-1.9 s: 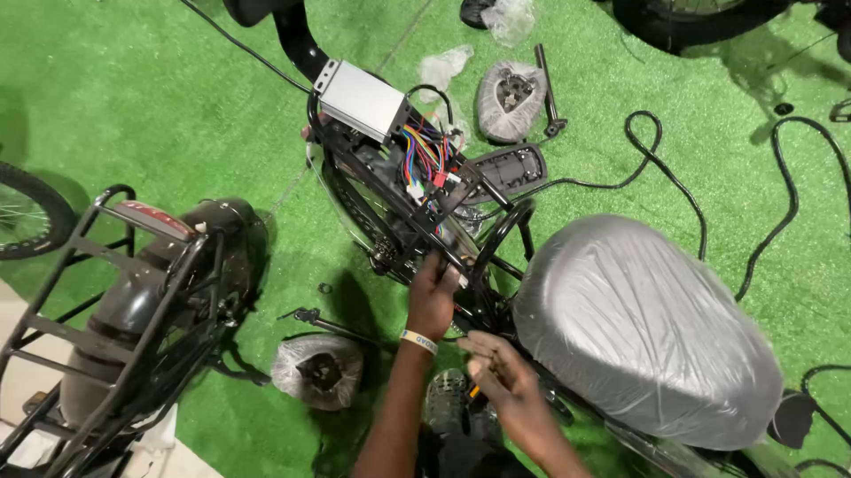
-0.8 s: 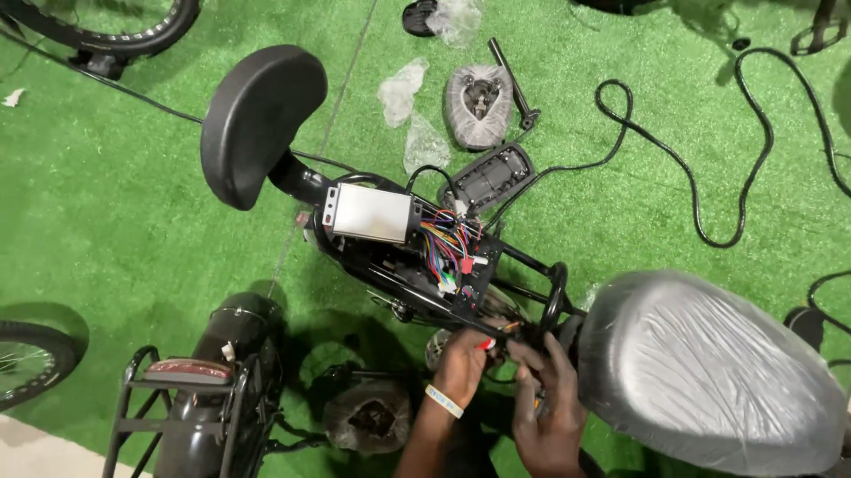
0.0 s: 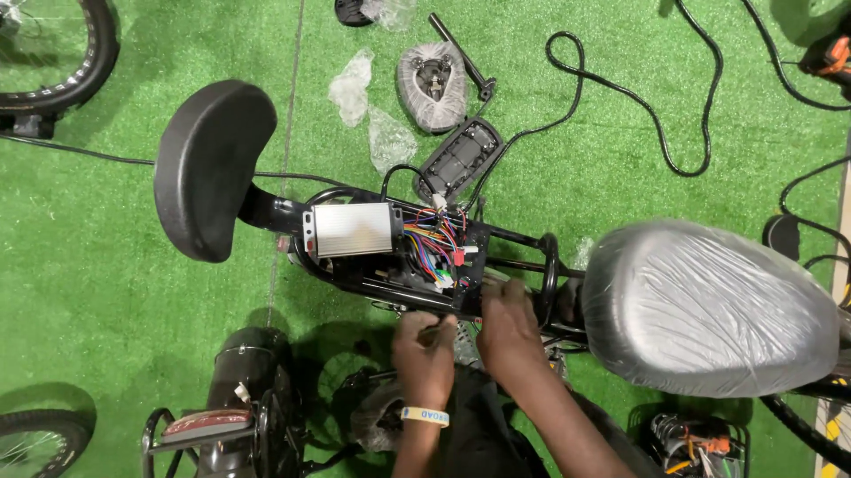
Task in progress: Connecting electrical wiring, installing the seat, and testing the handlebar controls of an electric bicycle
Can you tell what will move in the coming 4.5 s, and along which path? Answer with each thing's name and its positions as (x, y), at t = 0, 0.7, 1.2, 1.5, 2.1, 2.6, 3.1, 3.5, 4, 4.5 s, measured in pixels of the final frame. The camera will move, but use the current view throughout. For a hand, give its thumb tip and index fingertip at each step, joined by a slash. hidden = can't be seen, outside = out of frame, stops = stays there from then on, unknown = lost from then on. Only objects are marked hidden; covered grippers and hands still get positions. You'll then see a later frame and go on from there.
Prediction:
silver controller box with colored wires: (352, 228) (352, 228) (345, 192) (303, 274) (312, 274) (321, 282) (330, 275) stops
cable with red and white connectors: (490, 293) (484, 266) (484, 270) (480, 273) (479, 271) (478, 279) (477, 285) stops
left hand: (451, 319)/(437, 324) (446, 278)/(416, 259) (445, 266)/(431, 223) (419, 265)/(399, 225) (419, 269)/(431, 240) (422, 252)/(426, 234) (441, 284)/(433, 263) (447, 287)/(444, 274) (446, 283)/(445, 276) (432, 296)/(450, 276)
right hand: (498, 324)/(485, 297) (489, 273)/(482, 260) (490, 282)/(486, 268) (486, 282)/(480, 270) (484, 282)/(490, 258) (468, 276)/(458, 281) (465, 287)/(443, 278) (472, 295)/(449, 289) (471, 287)/(453, 275) (475, 302)/(459, 269)

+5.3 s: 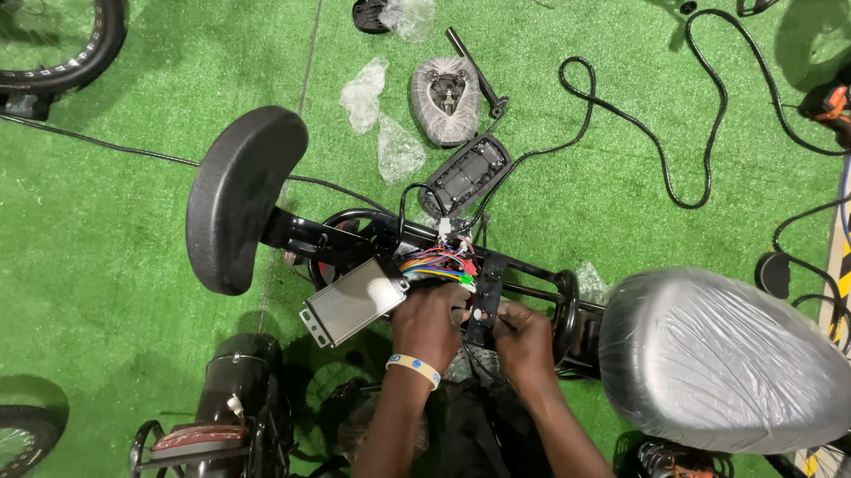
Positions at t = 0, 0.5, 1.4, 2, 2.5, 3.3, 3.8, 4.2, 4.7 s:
silver controller box with colored wires: (354, 301) (354, 301) (354, 301) (354, 301) (354, 301) (359, 303) (361, 318) (351, 304) (346, 300)
cable with red and white connectors: (500, 316) (501, 315) (497, 309) (446, 330) (538, 271) (524, 278) (521, 259) (523, 266) (521, 267)
left hand: (453, 319)/(468, 303) (474, 303)/(470, 295) (457, 284)/(454, 287) (435, 340)/(442, 331) (450, 305)/(435, 281) (460, 276)/(452, 261) (466, 295)/(422, 283) (461, 276)/(454, 257) (449, 280)/(445, 264)
right hand: (491, 321)/(476, 310) (489, 317)/(480, 311) (500, 310)/(501, 294) (471, 343)/(453, 327) (539, 285)/(531, 281) (523, 292)/(523, 282) (517, 272)/(515, 259) (516, 277)/(517, 270) (515, 278)/(515, 267)

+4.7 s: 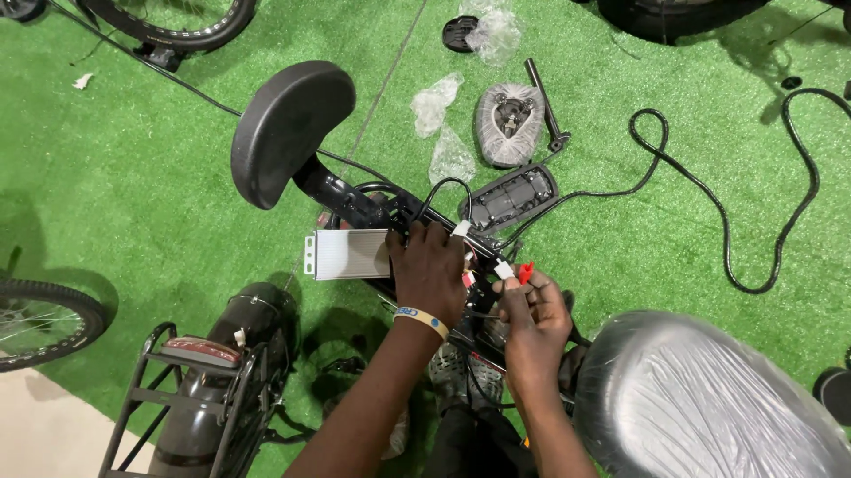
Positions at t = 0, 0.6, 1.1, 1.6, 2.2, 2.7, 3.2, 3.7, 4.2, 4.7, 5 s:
cable with red and white connectors: (520, 272) (492, 284) (477, 291) (479, 287) (477, 282) (495, 336) (507, 301) (484, 290) (454, 297) (445, 319) (476, 312)
left hand: (453, 273)/(453, 257) (439, 266)/(445, 261) (443, 278)/(449, 272) (446, 278)/(451, 275) (448, 285)/(446, 272) (420, 311)/(441, 313) (465, 279)/(458, 284) (425, 264)/(457, 231) (441, 260)/(446, 261) (448, 257)/(446, 240) (442, 257)/(443, 256)
right hand: (511, 281)/(514, 272) (486, 293)/(488, 278) (477, 297)/(474, 281) (474, 293)/(475, 278) (471, 286)/(471, 278) (481, 339)/(468, 335) (495, 301)/(491, 283) (472, 297)/(472, 264) (446, 306)/(441, 289) (437, 331)/(443, 340) (465, 316)/(454, 310)

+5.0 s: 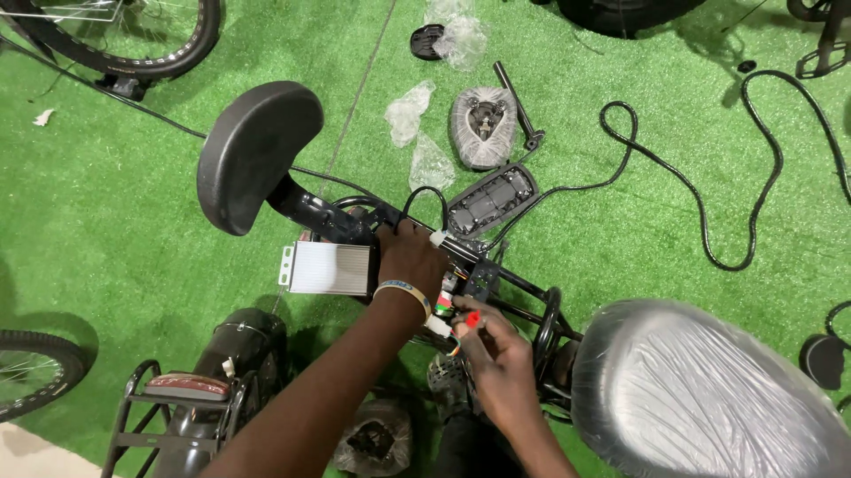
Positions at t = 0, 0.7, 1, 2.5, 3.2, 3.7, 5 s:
cable with red and white connectors: (471, 320) (484, 311) (482, 273) (472, 286) (469, 293) stops
left hand: (432, 266)/(434, 265) (436, 271)/(432, 269) (433, 268)/(447, 271) (451, 288)/(450, 290) (452, 287)/(454, 288) (451, 281)/(451, 285) (469, 293)/(467, 292)
right hand: (460, 325)/(449, 320) (472, 316)/(473, 294) (487, 284)/(483, 267) (476, 292)/(469, 281) (472, 300)/(466, 293) stops

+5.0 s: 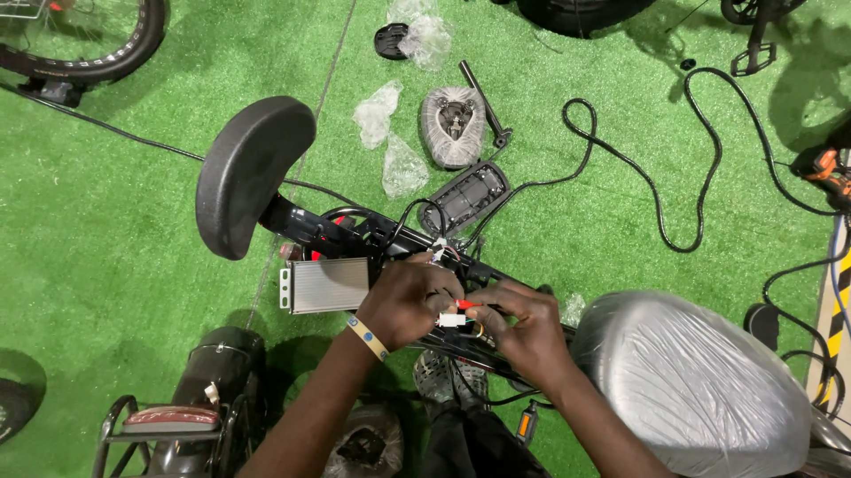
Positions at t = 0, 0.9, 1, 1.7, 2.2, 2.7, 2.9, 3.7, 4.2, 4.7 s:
plastic-wrapped bicycle seat: (689, 385) (689, 385) (698, 396) (732, 406) (704, 396) (760, 435) (797, 472) (761, 448) (769, 445) (750, 441)
silver controller box with colored wires: (327, 284) (303, 290) (302, 295) (338, 291) stops
cable with red and white connectors: (465, 304) (472, 287) stops
left hand: (460, 301)/(459, 301) (390, 314)/(386, 264) (393, 316)/(386, 261) (647, 366)/(633, 317) (714, 337)/(630, 293) (729, 376)/(696, 316) (745, 393)/(702, 335) (677, 392)/(632, 336) (618, 282)/(573, 272) (648, 323)/(608, 318)
right hand: (468, 306)/(462, 302) (560, 313)/(572, 284) (577, 316)/(597, 287) (615, 322)/(628, 286) (742, 349)/(747, 352) (759, 397)/(753, 350) (775, 447)/(777, 383) outside outside outside/(784, 387)

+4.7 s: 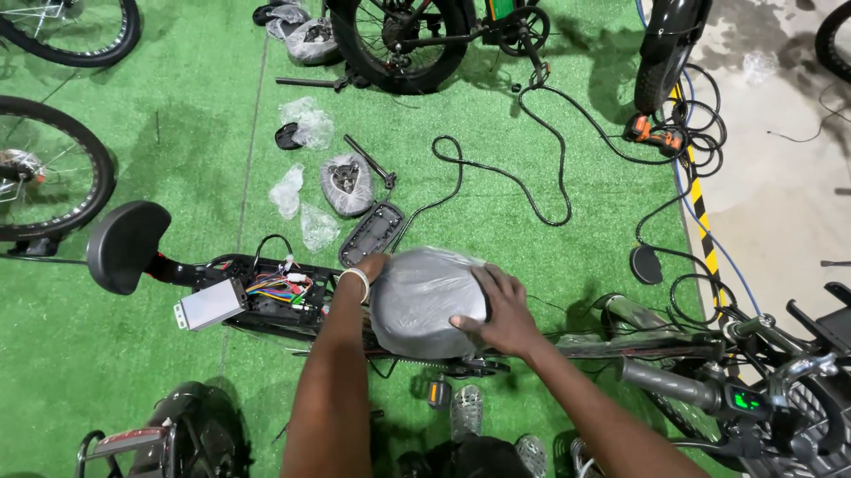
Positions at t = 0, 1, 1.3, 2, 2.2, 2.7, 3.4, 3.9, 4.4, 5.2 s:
black electric bicycle: (445, 358) (462, 353) (499, 358) (631, 362) (692, 361) outside outside outside (831, 372) (675, 375)
plastic-wrapped bicycle seat: (431, 303) (434, 295) (443, 302) (570, 304) (742, 298) outside outside outside (773, 305) (584, 296)
left hand: (402, 261)/(402, 271) (385, 240)/(368, 256) (495, 291)/(477, 265) (547, 324)/(589, 281) (660, 339)/(708, 281) outside outside outside (785, 340)/(774, 324) (621, 336)/(598, 313)
right hand: (453, 324)/(474, 272) (657, 337)/(652, 343) (657, 354)/(661, 362) outside outside outside outside outside outside outside

